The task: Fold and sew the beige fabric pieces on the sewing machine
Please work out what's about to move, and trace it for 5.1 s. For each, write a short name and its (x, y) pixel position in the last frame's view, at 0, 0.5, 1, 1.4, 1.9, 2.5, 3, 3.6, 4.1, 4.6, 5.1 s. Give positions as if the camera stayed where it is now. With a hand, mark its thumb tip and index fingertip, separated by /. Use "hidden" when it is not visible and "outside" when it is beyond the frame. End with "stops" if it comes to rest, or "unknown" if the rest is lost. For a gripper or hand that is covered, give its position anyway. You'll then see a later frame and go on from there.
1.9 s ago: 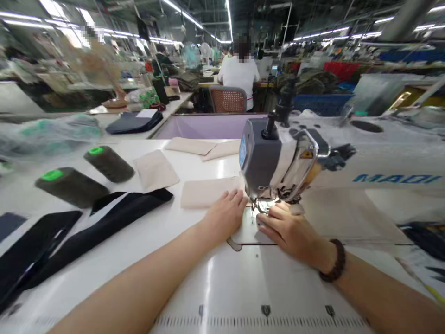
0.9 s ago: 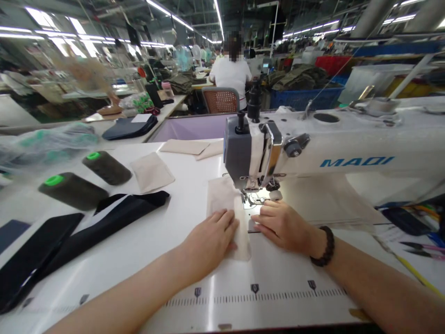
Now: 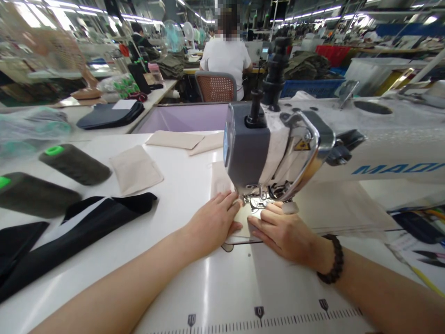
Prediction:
beige fabric piece: (229, 199) (229, 197) (227, 191) (226, 182) (224, 181) (203, 237) (201, 217) (203, 197) (200, 196) (201, 197) (180, 152)
left hand: (241, 224)/(242, 208) (240, 222)/(242, 207) (239, 223)/(243, 223) (240, 215)/(242, 208) (240, 213)/(242, 205) (242, 249)/(242, 254) (236, 235)/(242, 231) (237, 215)/(243, 208) (235, 212)/(243, 201) (237, 214)/(240, 204) (208, 193)/(216, 178)
right hand: (253, 230)/(248, 222) (253, 228)/(249, 221) (253, 227)/(249, 219) (254, 222)/(250, 215) (254, 221)/(250, 214) (258, 250)/(259, 248) (253, 236)/(250, 227) (251, 224)/(248, 211) (252, 224)/(247, 213) (254, 222)/(246, 211) (319, 212)/(316, 222)

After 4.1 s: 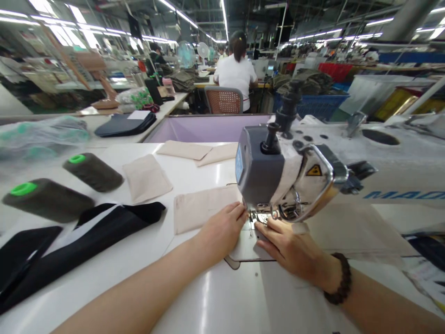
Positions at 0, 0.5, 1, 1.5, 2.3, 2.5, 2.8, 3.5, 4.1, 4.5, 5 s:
beige fabric piece: (207, 208) (209, 208) (190, 163) stops
beige fabric piece: hidden hidden (338, 226) (341, 226) outside (273, 326) (237, 281) (227, 280) (226, 278) (229, 280) (230, 281)
left hand: (242, 226)/(250, 215) (244, 228)/(247, 217) (215, 205)/(224, 190) (221, 271)/(236, 250) (289, 320)/outside (215, 311)/(232, 319) (185, 300)/(188, 307) (176, 288)/(187, 273) (179, 284)/(188, 264) (184, 284)/(191, 261) (187, 284)/(193, 262)
right hand: (259, 240)/(254, 228) (262, 238)/(253, 225) (328, 231)/(326, 241) (333, 234)/(330, 242) outside outside (304, 313)/(284, 299) (277, 289)/(266, 270) (276, 288)/(267, 276) (279, 294)/(271, 283) (282, 294)/(272, 282)

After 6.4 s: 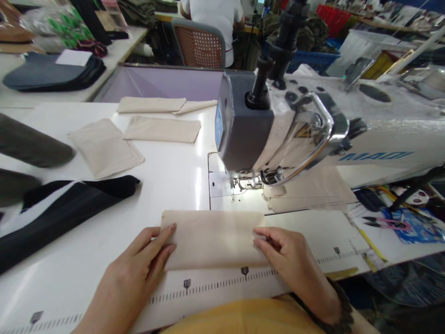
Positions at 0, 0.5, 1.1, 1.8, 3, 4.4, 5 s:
beige fabric piece: (212, 238) (218, 241) (219, 242) (218, 243) (211, 216) (220, 177) (218, 176)
left hand: (172, 249)/(176, 229) (169, 244)/(176, 230) (165, 245)/(176, 231) (183, 246)/(199, 233) (210, 229)/(207, 210) (234, 199)/(229, 190) unknown
right hand: (258, 238)/(251, 231) (257, 239)/(254, 232) (257, 240)/(255, 234) (249, 237)/(249, 237) (241, 239)/(236, 218) (242, 206)/(237, 200) (242, 210)/(238, 205)

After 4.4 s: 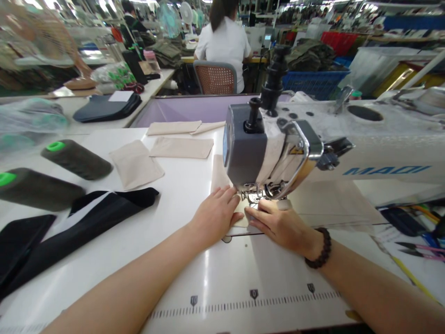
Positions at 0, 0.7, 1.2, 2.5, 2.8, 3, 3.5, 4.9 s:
beige fabric piece: (229, 190) (227, 189) (224, 176) (201, 217) (201, 202) (200, 194) (200, 190) (228, 195)
right hand: (251, 221)/(246, 214) (251, 224)/(247, 219) (252, 216)/(247, 210) (251, 232)/(251, 229) (249, 222)/(245, 212) (249, 218)/(244, 207) (249, 217)/(245, 206) (250, 229)/(247, 219)

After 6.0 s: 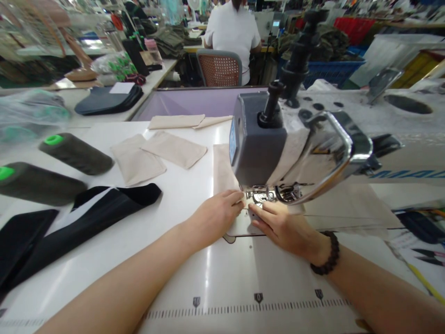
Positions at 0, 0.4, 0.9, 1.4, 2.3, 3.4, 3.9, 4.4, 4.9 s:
beige fabric piece: (228, 179) (226, 173) (221, 173) (205, 231) (205, 192) (196, 142) stops
beige fabric piece: hidden hidden hidden hidden hidden (345, 209) (332, 207) (340, 205) (369, 316)
left hand: (241, 213)/(244, 211) (241, 205)/(242, 207) (243, 210)/(242, 206) (244, 246)/(240, 252) (240, 212)/(246, 205) (221, 232)/(237, 219) (220, 295)/(243, 276) (221, 300)/(245, 283) (270, 283)/(296, 259)
right hand: (254, 220)/(248, 208) (255, 217)/(249, 204) (255, 218)/(250, 206) (258, 245)/(255, 237) (251, 220)/(248, 207) (314, 214)/(316, 221) (314, 214)/(313, 219) (315, 200)/(311, 204) outside/(337, 329)

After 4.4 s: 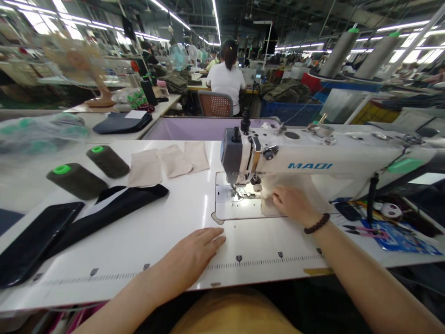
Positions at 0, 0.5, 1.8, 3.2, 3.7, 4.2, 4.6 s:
beige fabric piece: (292, 195) (287, 232) (213, 223) (211, 219) (211, 218) (212, 224) (211, 224)
left hand: (212, 250)/(229, 241) (244, 238)/(259, 219) (176, 234)/(183, 232) (179, 226)/(182, 216) stops
right hand: (277, 193)/(276, 197) (286, 249)/(277, 249) (246, 226)/(239, 224) (246, 218)/(240, 216) stops

